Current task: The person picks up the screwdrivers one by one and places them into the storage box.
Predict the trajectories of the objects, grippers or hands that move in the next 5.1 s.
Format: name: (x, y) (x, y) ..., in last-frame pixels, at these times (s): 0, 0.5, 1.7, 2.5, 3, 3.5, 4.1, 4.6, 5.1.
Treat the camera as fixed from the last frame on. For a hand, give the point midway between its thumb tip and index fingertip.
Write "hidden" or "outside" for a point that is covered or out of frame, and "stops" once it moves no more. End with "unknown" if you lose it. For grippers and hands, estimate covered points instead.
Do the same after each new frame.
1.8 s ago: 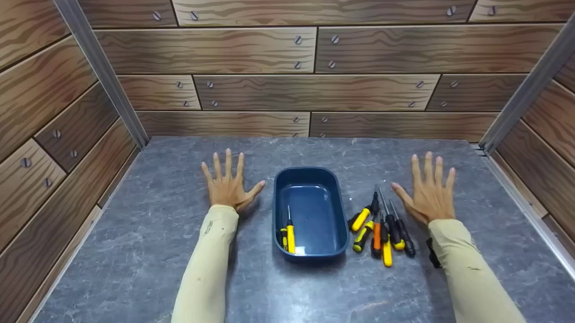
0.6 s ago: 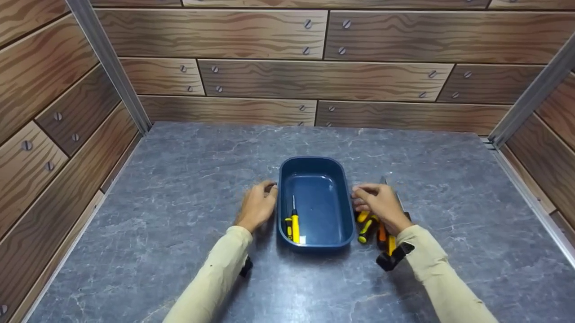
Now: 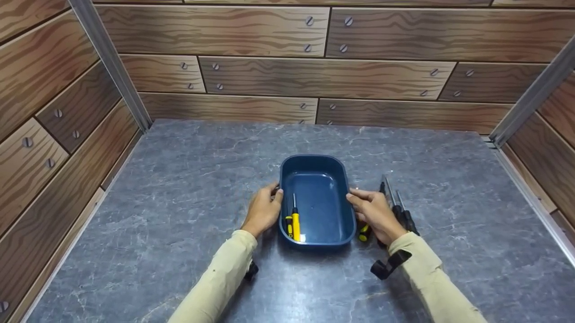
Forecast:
left hand: (290, 188) (291, 193) (315, 231) stops
right hand: (354, 195) (355, 202) (355, 205) (380, 197) (414, 209) (414, 220) (414, 223) (417, 225) (419, 225)

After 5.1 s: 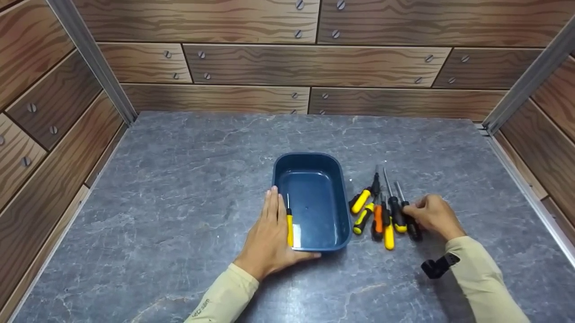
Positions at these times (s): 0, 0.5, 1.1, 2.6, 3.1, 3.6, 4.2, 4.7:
black-handled screwdriver: (406, 209) (411, 203) (404, 187) (354, 182) (334, 185) (318, 192) (305, 204) (299, 212)
right hand: (413, 215) (416, 210) (408, 193) (359, 186) (341, 189) (325, 197) (312, 207) (307, 214)

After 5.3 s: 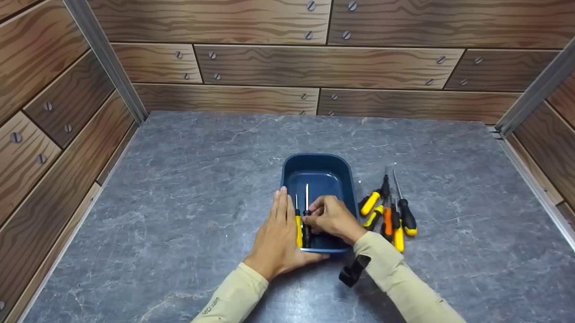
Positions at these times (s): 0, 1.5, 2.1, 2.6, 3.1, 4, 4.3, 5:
right hand: (314, 219) (312, 222) (315, 219) (330, 192) (371, 183) (409, 200) (407, 210) (410, 211)

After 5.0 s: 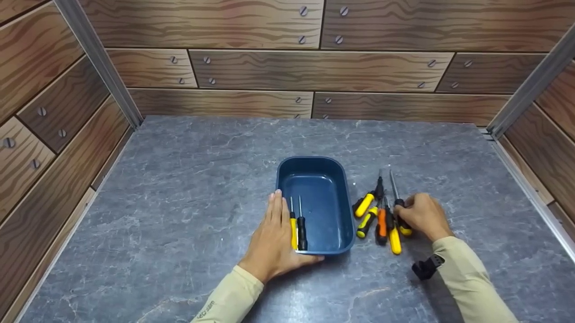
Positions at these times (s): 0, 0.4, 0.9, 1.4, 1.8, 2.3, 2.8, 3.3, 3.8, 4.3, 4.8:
long black screwdriver with yellow end cap: (399, 204) (398, 191) (377, 182) (352, 184) (339, 190) (324, 199) (316, 207) (313, 213) (311, 217) stops
right hand: (404, 212) (402, 197) (382, 185) (357, 189) (344, 194) (332, 201) (322, 210) (319, 218) (319, 221) stops

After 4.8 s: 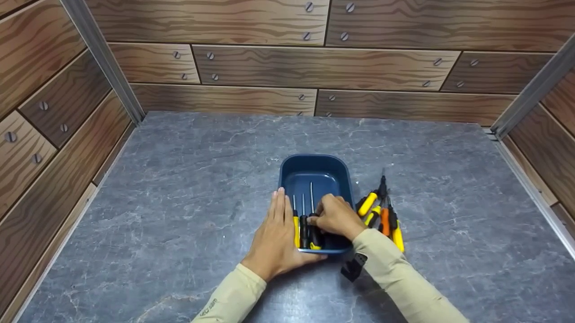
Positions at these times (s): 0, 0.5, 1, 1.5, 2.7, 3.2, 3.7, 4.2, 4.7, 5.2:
yellow-handled screwdriver: (397, 233) (397, 233) (397, 233) (397, 233) (397, 233) (401, 235) (406, 236) (409, 234) (400, 218) (379, 208)
right hand: (320, 223) (320, 220) (330, 196) (367, 186) (401, 218) (403, 224) (404, 225) (406, 224) (401, 208) (383, 195)

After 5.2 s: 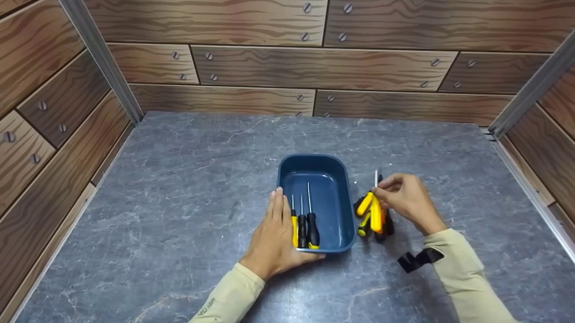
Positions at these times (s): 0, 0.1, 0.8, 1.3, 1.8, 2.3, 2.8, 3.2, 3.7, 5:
yellow-handled screwdriver: (376, 206) (369, 204) (330, 211) (324, 223) (323, 228) (322, 230) (322, 230) (321, 226) stops
right hand: (381, 195) (375, 193) (334, 198) (327, 208) (327, 213) (327, 215) (327, 216) (330, 200) (355, 185) (395, 216)

